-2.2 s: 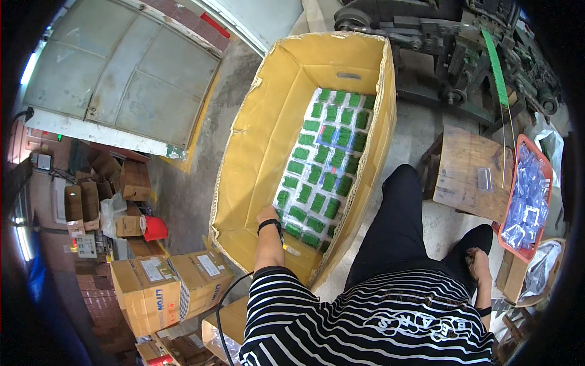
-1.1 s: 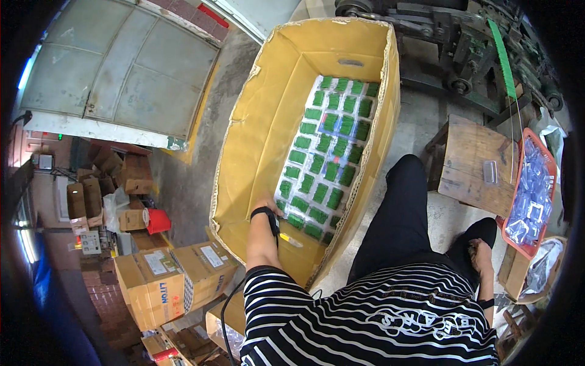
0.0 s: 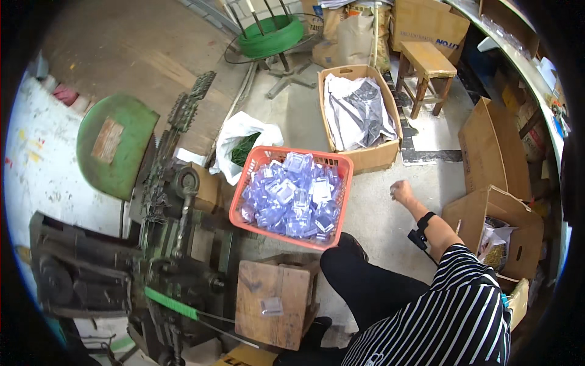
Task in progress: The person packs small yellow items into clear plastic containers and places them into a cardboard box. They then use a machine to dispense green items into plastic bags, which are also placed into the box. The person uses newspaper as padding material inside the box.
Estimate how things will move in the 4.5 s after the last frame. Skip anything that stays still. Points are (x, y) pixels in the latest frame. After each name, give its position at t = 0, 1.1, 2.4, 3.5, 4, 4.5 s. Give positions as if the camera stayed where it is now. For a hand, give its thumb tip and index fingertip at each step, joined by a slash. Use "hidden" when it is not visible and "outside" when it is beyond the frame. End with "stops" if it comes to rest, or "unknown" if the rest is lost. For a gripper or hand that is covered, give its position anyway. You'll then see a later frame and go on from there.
newspaper sheet: (358, 112) (371, 136) (281, 357) (259, 360) (281, 358) (282, 360)
left hand: outside (327, 261)/(334, 260) outside outside outside (281, 364)/outside
right hand: (392, 190)/(389, 189) (393, 211)/(379, 201) (343, 290)/(335, 285) (310, 263)/(312, 266) (323, 263)/(324, 266) (324, 252)/(326, 253)

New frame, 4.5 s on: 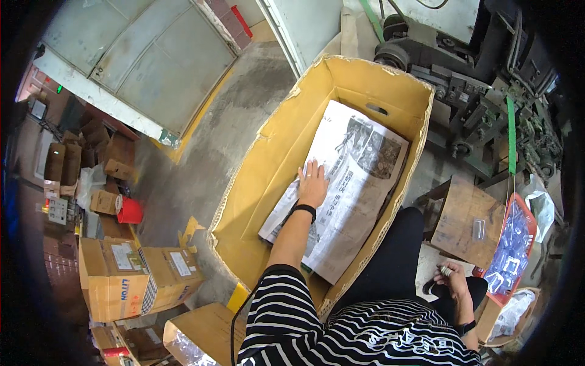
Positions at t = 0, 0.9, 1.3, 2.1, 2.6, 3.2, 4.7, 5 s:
newspaper sheet: (338, 188) (339, 191) (341, 189) (337, 189) (322, 181) (332, 181) stops
clear plastic container: (479, 230) (479, 230) (479, 230) (479, 230) (479, 230) (479, 230) (469, 246) (473, 241)
left hand: (326, 181)/(320, 166) (351, 182)/(345, 160) (365, 170)/(355, 149) (372, 160)/(363, 138) (370, 158)/(372, 135) (351, 121)/(346, 110) (462, 238)/(460, 235) (468, 231)/(467, 231)
right hand: (443, 266)/(439, 267) (439, 275)/(436, 276) (445, 285)/(443, 286) (450, 299)/(448, 299) (453, 293)/(451, 291) (480, 258)/(483, 256) (477, 238)/(480, 237) (493, 237)/(495, 226)

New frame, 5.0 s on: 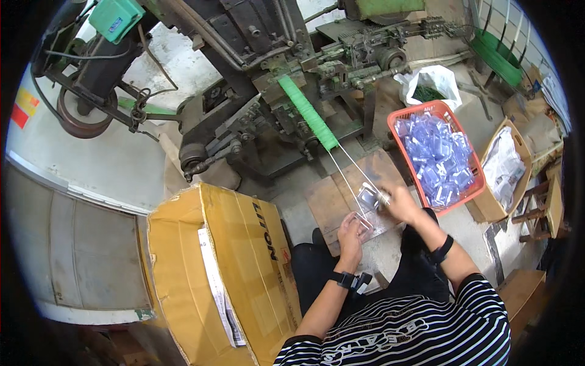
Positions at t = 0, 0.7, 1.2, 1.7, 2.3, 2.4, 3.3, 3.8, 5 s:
clear plastic container: (359, 226) (368, 208) (377, 218) (220, 254) (244, 210) (256, 207) hidden hidden hidden
clear plastic container: (368, 195) (367, 194) (366, 193) (379, 191) (388, 187) (388, 187) (359, 204) (352, 241) (381, 255)
bunch of green clips: (327, 140) (366, 205) (376, 216) (228, 246) (249, 206) (261, 203) hidden hidden hidden
left hand: (355, 217)/(359, 212) (347, 201)/(369, 195) (365, 199)/(380, 202) (200, 229)/(223, 231) (236, 206)/(239, 209) (248, 205)/(250, 205) (170, 209)/(171, 200) (348, 238)/(350, 230) (378, 238)/(393, 245)
right hand: (383, 196)/(376, 185) (375, 190)/(368, 190) (385, 204)/(376, 194) (386, 198)/(388, 190) (391, 187)/(389, 180) (391, 188)/(389, 180) (369, 212)/(368, 206) (360, 235)/(361, 238) (427, 237)/(419, 222)

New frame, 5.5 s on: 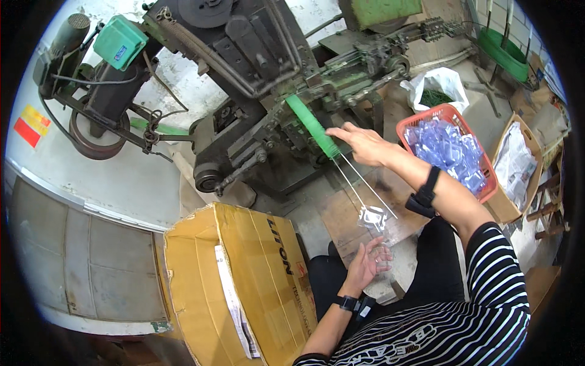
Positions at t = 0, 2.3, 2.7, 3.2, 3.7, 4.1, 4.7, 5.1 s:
clear plastic container: (378, 254) (256, 229) (263, 227) hidden hidden hidden hidden hidden
clear plastic container: (373, 217) (393, 208) (392, 212) (425, 164) (304, 198) (378, 232) (380, 213) (376, 213)
bunch of green clips: (327, 146) (256, 228) (263, 227) hidden hidden hidden hidden hidden
bunch of green clips: hidden hidden hidden (320, 128) (320, 128) (325, 135) (378, 211) (375, 211)
left hand: (361, 243)/(383, 239) (250, 230)/(253, 230) (267, 236)/(253, 229) (190, 229)/(184, 221) (274, 202)/(297, 187) (361, 221)/(379, 216) (362, 210)/(379, 203) (359, 211)/(375, 203)
right hand: (358, 149)/(330, 134) (395, 202)/(397, 198) (393, 205)/(395, 201) (422, 156)/(420, 158) (328, 165)/(318, 157) (338, 127)/(322, 121) (381, 196)/(371, 191) (375, 196)/(368, 194)

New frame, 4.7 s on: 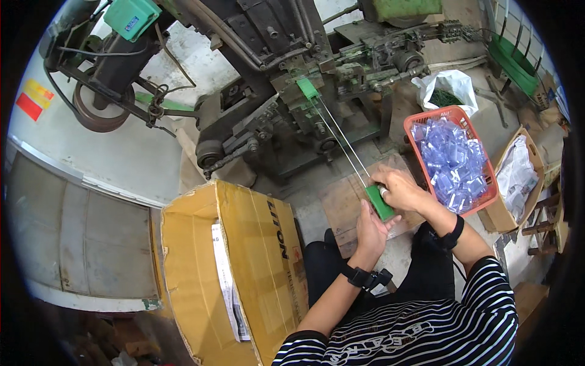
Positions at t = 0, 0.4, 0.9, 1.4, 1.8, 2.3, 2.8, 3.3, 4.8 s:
clear plastic container: (381, 205) (377, 204) (381, 209) (349, 254) (202, 234) (247, 213) (244, 213) hidden hidden
bunch of green clips: (379, 202) (376, 202) (381, 209) (348, 254) (202, 234) (248, 213) (244, 213) hidden hidden
left hand: (363, 200)/(381, 195) (360, 200)/(376, 195) (370, 195)/(385, 196) (339, 228)/(356, 235) (191, 222)/(199, 230) (240, 209)/(241, 215) (267, 205)/(248, 205) (272, 213)/(255, 207) (290, 309)/(290, 292)
right hand: (384, 188)/(374, 182) (377, 187)/(371, 185) (391, 209)/(388, 200) (429, 231)/(420, 220) (426, 255)/(422, 251) (419, 269)/(415, 263) (417, 271)/(414, 265) (409, 276)/(409, 271) (417, 194)/(414, 183)

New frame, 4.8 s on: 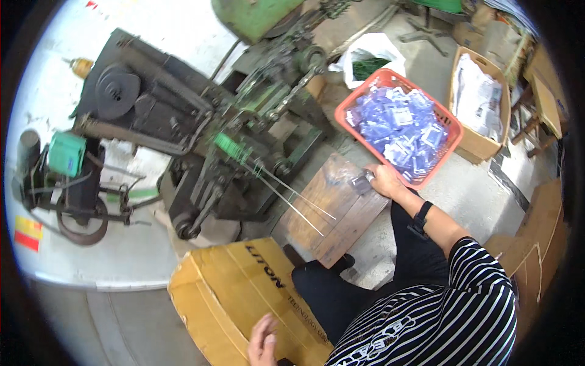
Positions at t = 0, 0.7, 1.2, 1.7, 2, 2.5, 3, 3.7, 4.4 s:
clear plastic container: (362, 183) (346, 189) (319, 266) (328, 238) (337, 213) (339, 209) (340, 213) (335, 209) (339, 244)
left hand: (272, 335)/(269, 321) (327, 325)/(327, 314) (330, 284)/(335, 278) (311, 279)/(318, 274) (318, 269)/(325, 264) (332, 240)/(336, 237) (333, 214)/(339, 216) (337, 224)/(347, 220) (321, 244)/(336, 236)
right hand: (373, 178)/(366, 169) (357, 187)/(355, 182) (348, 208)/(341, 201) (334, 233)/(333, 226) (343, 203)/(338, 195) (344, 211)/(342, 208) (345, 214)/(341, 213) (340, 231)/(338, 234) (250, 136)/(227, 130)

